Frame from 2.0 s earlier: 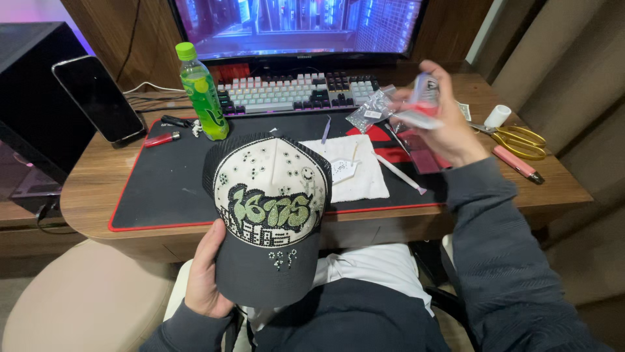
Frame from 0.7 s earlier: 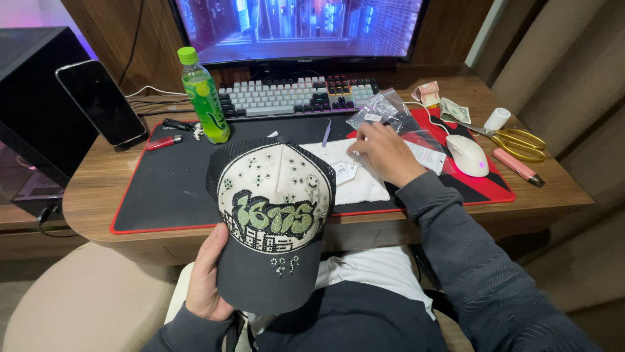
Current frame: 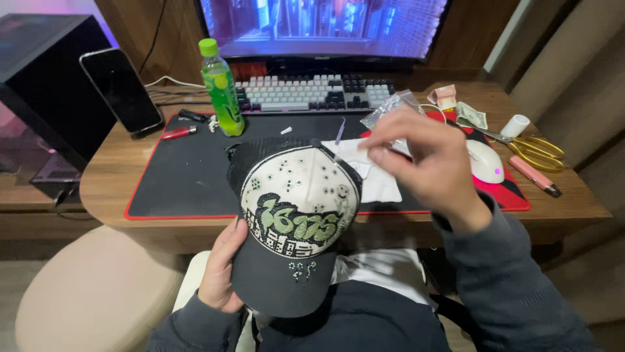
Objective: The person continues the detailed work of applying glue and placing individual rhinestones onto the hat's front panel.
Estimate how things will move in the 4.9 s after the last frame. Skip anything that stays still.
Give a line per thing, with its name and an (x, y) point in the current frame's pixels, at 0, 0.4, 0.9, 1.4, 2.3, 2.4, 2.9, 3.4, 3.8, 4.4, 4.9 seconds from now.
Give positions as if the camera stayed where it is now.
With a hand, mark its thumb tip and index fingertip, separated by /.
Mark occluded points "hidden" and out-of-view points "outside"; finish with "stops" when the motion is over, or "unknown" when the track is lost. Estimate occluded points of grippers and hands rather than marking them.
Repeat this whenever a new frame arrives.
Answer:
wooden cotton swab: (376, 149) (359, 169) (352, 183) stops
left hand: (245, 224)/(263, 205) (250, 231)/(269, 212) stops
right hand: (368, 150)/(365, 146) (358, 169)/(359, 168) (348, 181)/(353, 184) stops

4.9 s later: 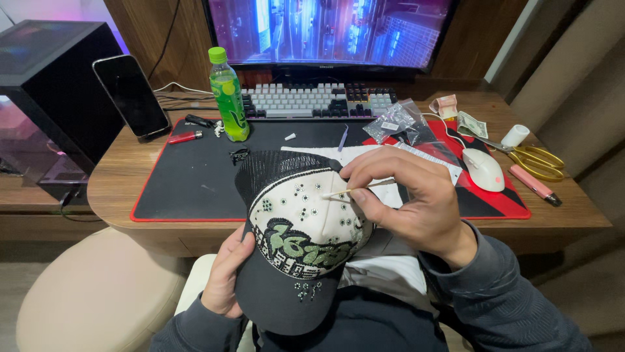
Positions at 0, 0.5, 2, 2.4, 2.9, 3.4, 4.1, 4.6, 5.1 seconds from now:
black and white trucker cap: (300, 239) (299, 239) (305, 248) (280, 232) (247, 210) (246, 209) (248, 209) (251, 210) (253, 211)
wooden cotton swab: (357, 189) (355, 190) (377, 195) (380, 138) (387, 160) stops
white rhinestone picker pen with pink end: hidden hidden hidden (412, 184) (412, 184) (398, 157) (369, 148) (357, 146) (360, 143)
left hand: (253, 238)/(273, 218) (253, 238)/(272, 220) (253, 249)/(274, 225) (227, 230)/(249, 218) (203, 218)/(221, 203) (203, 217)/(223, 202) (204, 218)/(222, 205) (206, 218)/(227, 205) (207, 217)/(227, 206)
right hand: (351, 188)/(355, 190) (348, 189)/(352, 191) (375, 193)/(379, 192) (380, 136)/(381, 138) (393, 169)/(399, 168) (401, 136)/(382, 129) (348, 160)/(345, 159) (342, 166)/(346, 169) (344, 163)/(346, 166)

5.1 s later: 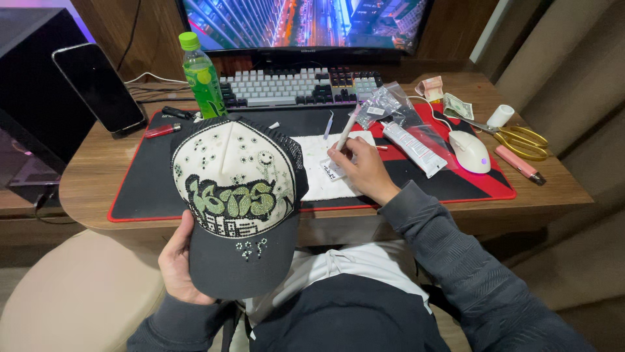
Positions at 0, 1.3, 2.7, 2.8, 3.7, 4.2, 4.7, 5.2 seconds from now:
black and white trucker cap: (238, 205) (278, 229) (277, 230) (277, 230) (249, 204) (250, 205) (251, 205) (258, 210)
white rhinestone picker pen with pink end: (347, 130) (375, 143) (381, 141) (388, 137) (358, 127) (357, 127) (355, 129) (375, 112)
left hand: (190, 214)/(211, 201) (235, 232)/(252, 212) (233, 233)/(250, 212) (232, 232)/(249, 210) (198, 211)/(223, 193) (201, 212)/(228, 195) (201, 212)/(227, 192) (208, 211)/(233, 195)
right hand: (331, 151)/(333, 154) (331, 170)/(327, 175) (336, 167)/(328, 180) (343, 163)/(334, 173) (340, 145)/(344, 153) (342, 147)/(347, 156) (340, 148)/(347, 156) (352, 127)/(351, 130)

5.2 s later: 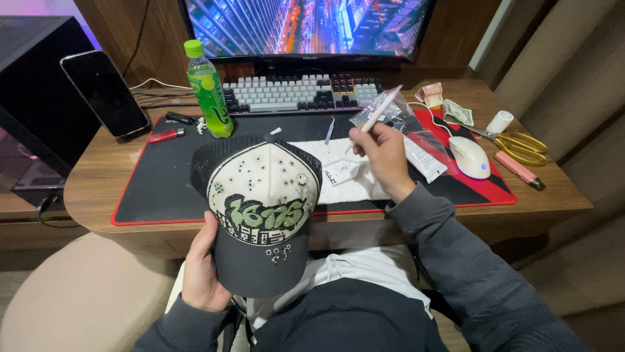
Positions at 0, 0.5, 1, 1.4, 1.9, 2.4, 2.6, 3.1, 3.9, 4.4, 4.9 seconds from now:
black and white trucker cap: (260, 213) (273, 222) (276, 227) (275, 228) (275, 228) (275, 228) (276, 227) (277, 227) (267, 220) stops
white rhinestone picker pen with pink end: (375, 117) (383, 131) (375, 157) (370, 160) (366, 163) (366, 162) (366, 162) (400, 119) (365, 130) stops
left hand: (210, 214)/(235, 198) (225, 218)/(252, 207) (230, 224)/(254, 213) (229, 223)/(253, 213) (229, 224)/(255, 214) (230, 225)/(254, 214) (230, 224)/(254, 214) (226, 222)/(253, 212) (214, 218)/(239, 202) stops
right hand: (352, 132)/(351, 135) (342, 154)/(337, 163) (327, 180)/(325, 180) (324, 181)/(322, 183) (321, 184)/(321, 186) (321, 185)/(319, 187) (320, 185)/(320, 185) (361, 134)/(352, 141) (349, 148)/(349, 152) stops

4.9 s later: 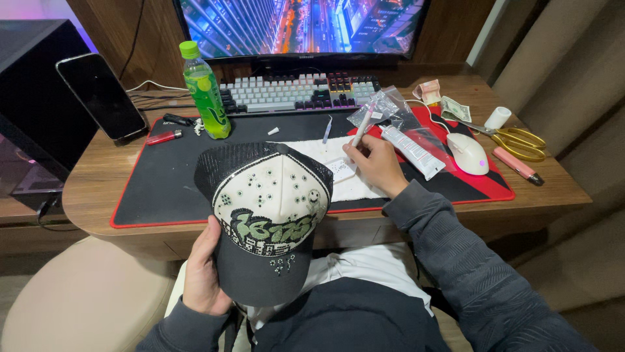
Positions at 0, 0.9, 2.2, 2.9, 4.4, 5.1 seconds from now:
black and white trucker cap: (266, 220) (271, 227) (270, 227) (261, 218) (261, 220) (276, 228)
white rhinestone picker pen with pink end: (361, 129) (367, 156) (357, 160) (393, 102) (374, 117) (366, 146)
left hand: (214, 220)/(237, 203) (223, 223)/(248, 210) (224, 224)/(248, 210) (212, 219)/(235, 203) (214, 219)/(238, 205) (231, 226)/(255, 219)
right hand: (345, 147)/(347, 153) (318, 177)/(316, 181) (314, 181)/(312, 184) (366, 116)/(366, 121) (353, 133)/(352, 133) (322, 176)/(324, 182)

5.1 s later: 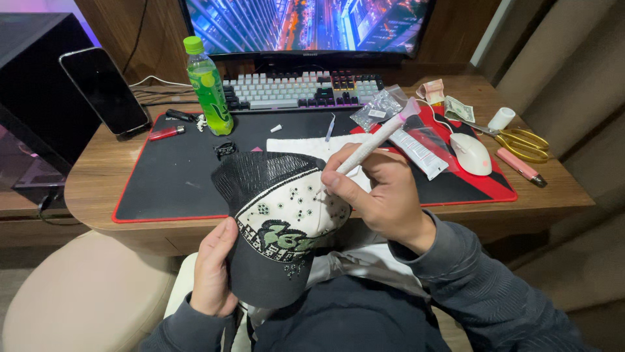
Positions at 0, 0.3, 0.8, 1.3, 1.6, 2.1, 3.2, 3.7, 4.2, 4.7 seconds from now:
black and white trucker cap: (277, 226) (277, 226) (276, 227) (276, 227) (277, 228) (263, 217) stops
white rhinestone picker pen with pink end: (371, 145) (363, 151) (357, 154) (359, 152) (370, 143) (382, 108) (364, 132) (364, 132) (375, 131) (366, 157)
left hand: (233, 222)/(257, 216) (232, 222)/(257, 218) (233, 223)/(257, 215) (232, 223)/(256, 214) (231, 223)/(256, 212) (216, 215)/(240, 200) (215, 215)/(234, 199) (215, 214)/(235, 199) (217, 215)/(240, 200) (216, 222)/(240, 206)
right hand: (326, 174)/(328, 180) (322, 177)/(323, 181) (319, 179)/(321, 182) (321, 176)/(321, 181) (328, 171)/(326, 177) (357, 126)/(357, 128) (349, 150)/(354, 156) (349, 150)/(353, 155) (336, 150)/(335, 151) (323, 176)/(319, 175)

